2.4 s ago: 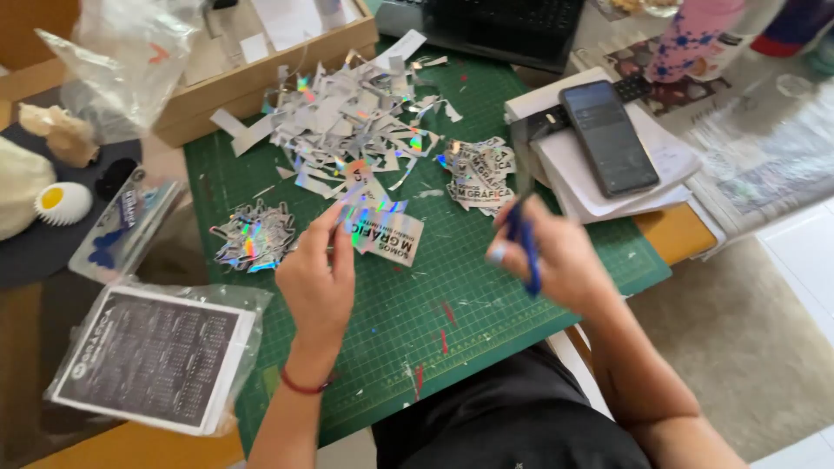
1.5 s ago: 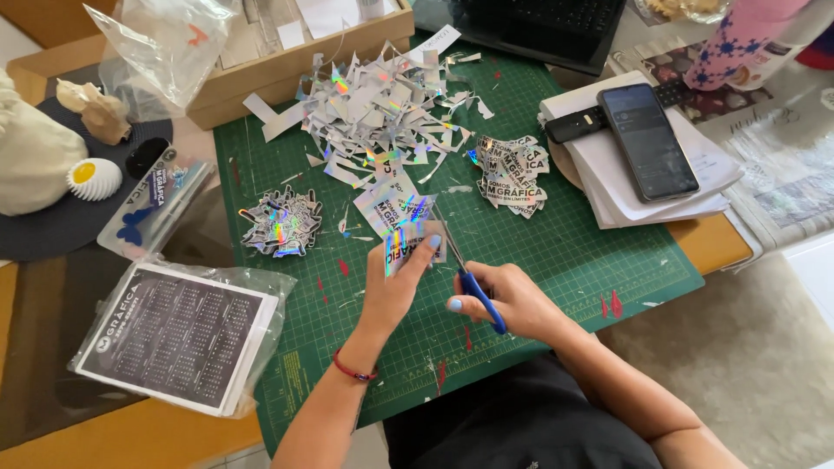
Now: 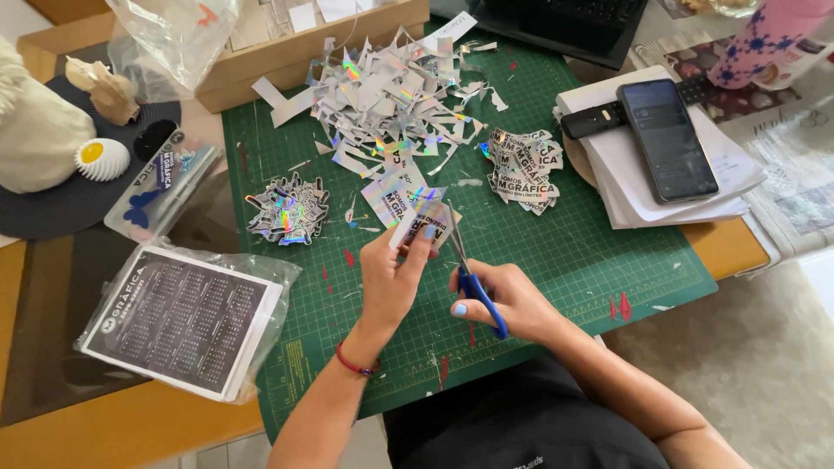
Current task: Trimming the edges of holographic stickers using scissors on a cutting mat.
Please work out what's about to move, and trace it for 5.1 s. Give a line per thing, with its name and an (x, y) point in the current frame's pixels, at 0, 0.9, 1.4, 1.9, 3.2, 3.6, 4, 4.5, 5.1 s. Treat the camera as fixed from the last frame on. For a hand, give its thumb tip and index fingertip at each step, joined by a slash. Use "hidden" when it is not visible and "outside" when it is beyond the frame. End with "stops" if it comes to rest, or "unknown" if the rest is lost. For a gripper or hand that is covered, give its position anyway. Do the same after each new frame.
holographic M Gráfica sticker: (424, 228) (433, 231) (439, 232) (440, 233) (433, 222) (436, 223) (445, 214) (444, 216) (447, 220)
left hand: (428, 229)/(433, 242) (442, 232)/(443, 261) (443, 242)/(445, 268) (445, 243)/(448, 271) (423, 230)/(426, 251) (425, 230)/(433, 249) (431, 230)/(437, 250) stops

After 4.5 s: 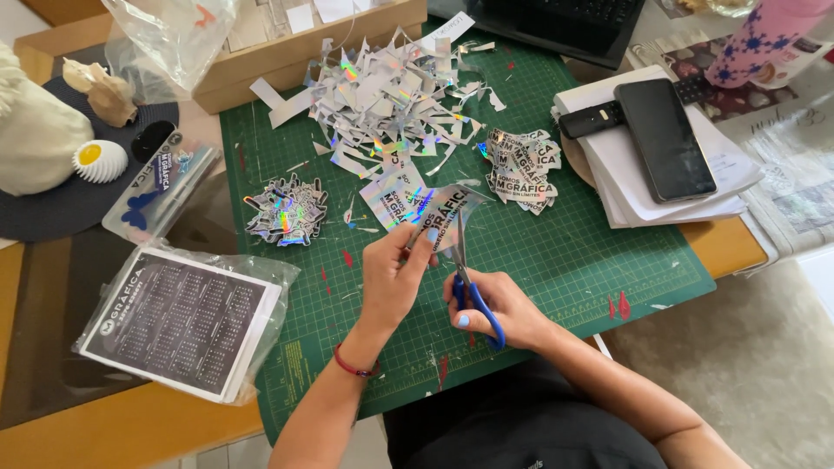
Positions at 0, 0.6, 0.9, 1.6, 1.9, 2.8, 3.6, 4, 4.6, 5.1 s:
holographic M Gráfica sticker: (442, 218) (445, 221) (446, 220) (452, 226) (456, 227) (452, 225) (433, 242) (431, 242) (446, 249) (444, 246)
left hand: (431, 233)/(435, 256) (434, 233)/(440, 256) (432, 233)/(431, 256) (425, 229)/(415, 260) (435, 231)/(421, 263) (457, 245)/(453, 274) (419, 230)/(417, 258) (418, 228)/(422, 257) (435, 234)/(435, 261) (432, 236)/(432, 262)
right hand: (448, 321)/(444, 305) (450, 312)/(444, 302) (451, 320)/(451, 307) (446, 326)/(454, 318) (447, 324)/(453, 316) (469, 308)/(457, 301) (451, 319)/(459, 314) (448, 315)/(459, 315) (451, 310)/(461, 311) (451, 305)/(462, 311)

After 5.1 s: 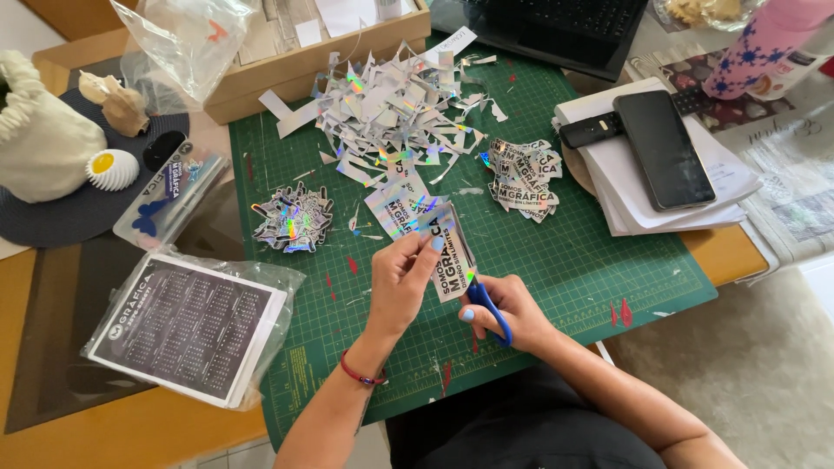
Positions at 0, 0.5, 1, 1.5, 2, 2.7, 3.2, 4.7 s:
holographic M Gráfica sticker: (448, 253) (446, 253) (439, 252) (449, 262) (425, 257) (431, 228) (433, 241) (428, 271)
left hand: (437, 244)/(436, 269) (435, 244)/(437, 267) (432, 239)/(440, 260) (444, 250)/(447, 267) (421, 247)/(427, 261) (441, 245)/(448, 268) (448, 246)/(444, 276) (401, 250)/(428, 244)
right hand: (455, 311)/(466, 317) (456, 309)/(467, 317) (456, 309)/(464, 317) (462, 307)/(469, 316) (456, 315)/(466, 320) (453, 307)/(462, 310) (452, 318)/(453, 308) (472, 323)/(485, 310)

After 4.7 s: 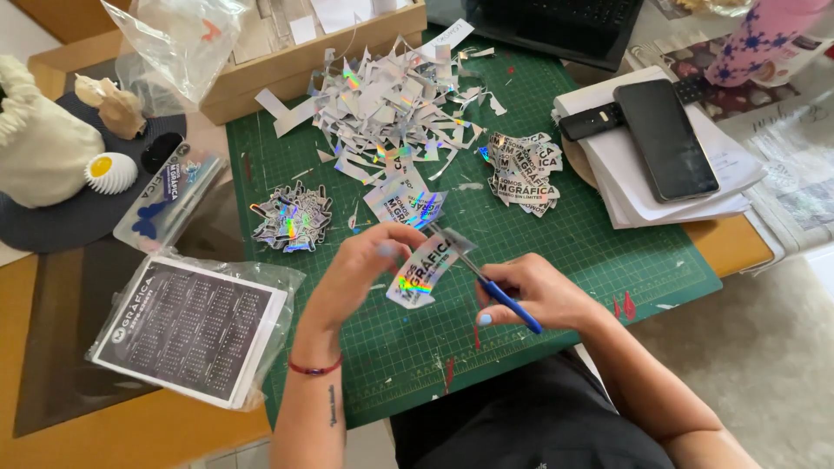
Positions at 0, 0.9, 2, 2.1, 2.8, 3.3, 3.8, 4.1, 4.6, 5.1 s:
blue-handled scissors: (487, 283) (480, 278) (486, 281) (486, 280) (483, 276) (478, 277) (491, 259) (484, 262) (477, 268) (478, 269)
holographic M Gráfica sticker: (427, 268) (448, 275) (466, 273) (465, 272) (458, 272) (440, 272) (453, 236) (428, 222) (425, 239) (423, 237)
left hand: (400, 248)/(427, 242) (447, 247)/(445, 277) (451, 244)/(447, 280) (452, 244)/(449, 279) (448, 242)/(444, 278) (439, 247)/(429, 280) (477, 277)/(473, 266) (438, 251)/(445, 265) (439, 234)/(447, 265) (440, 237)/(442, 271)
right hand: (473, 320)/(486, 306) (477, 320)/(476, 318) (465, 309)/(475, 315) (466, 308)/(477, 313) (465, 305)/(477, 314) (462, 302)/(474, 313) (471, 277)/(478, 289) (463, 281)/(474, 293) (456, 295)/(462, 297) (460, 295)/(467, 300)

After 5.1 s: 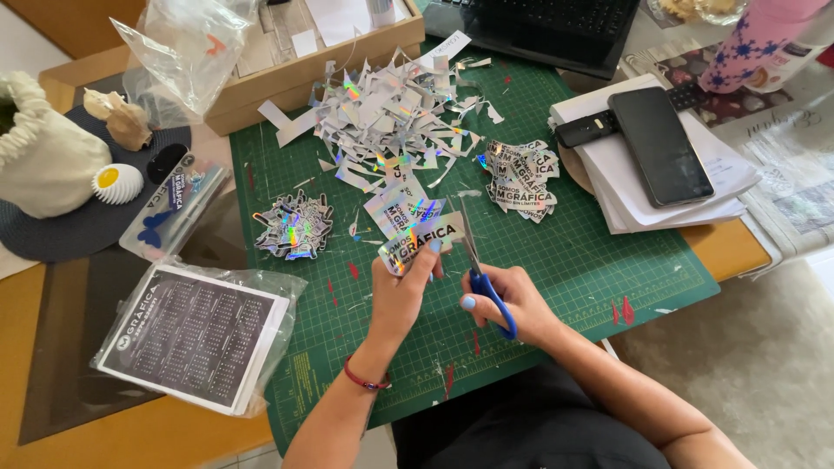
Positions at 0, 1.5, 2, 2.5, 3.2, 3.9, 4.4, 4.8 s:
holographic M Gráfica sticker: (422, 242) (423, 223) (434, 218) (435, 221) (438, 216) (447, 220) (446, 218) (436, 214)
left hand: (439, 242)/(442, 276) (427, 288)/(419, 315) unknown

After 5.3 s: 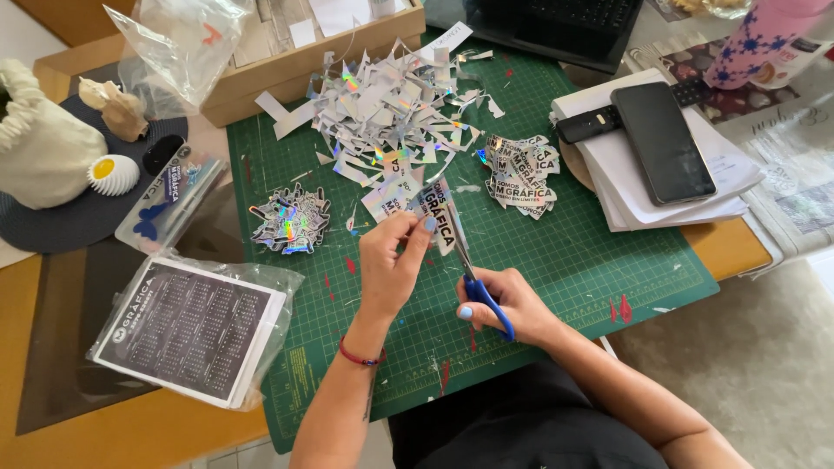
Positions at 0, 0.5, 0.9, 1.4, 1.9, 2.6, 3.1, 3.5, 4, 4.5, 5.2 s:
blue-handled scissors: (470, 276) (472, 276) (471, 276) (475, 277) (473, 274) (482, 273) (485, 272) (484, 271) (484, 271) (479, 274) (489, 273)
holographic M Gráfica sticker: (437, 218) (437, 216) (436, 215) (448, 221) (446, 220) (467, 230) (469, 231) (471, 229) (465, 232) (453, 235) (471, 238)
left hand: (430, 220)/(430, 244) (430, 222)/(431, 246) (429, 223)/(430, 247) (438, 229)/(438, 252) (437, 228)/(438, 253) (454, 239)/(452, 264) (459, 242)/(458, 264) (460, 240)/(458, 266) (457, 238)/(450, 266) (445, 245)/(434, 268) (458, 239)/(455, 260)
right hand: (452, 311)/(460, 310) (453, 308)/(464, 311) (453, 307)/(465, 313) (455, 309)/(461, 311) (455, 305)/(463, 310) (462, 302)/(462, 301) (468, 301)/(464, 300) (466, 299)/(465, 300) (465, 301)/(469, 304) (463, 307)/(471, 307) (471, 303)/(463, 300)

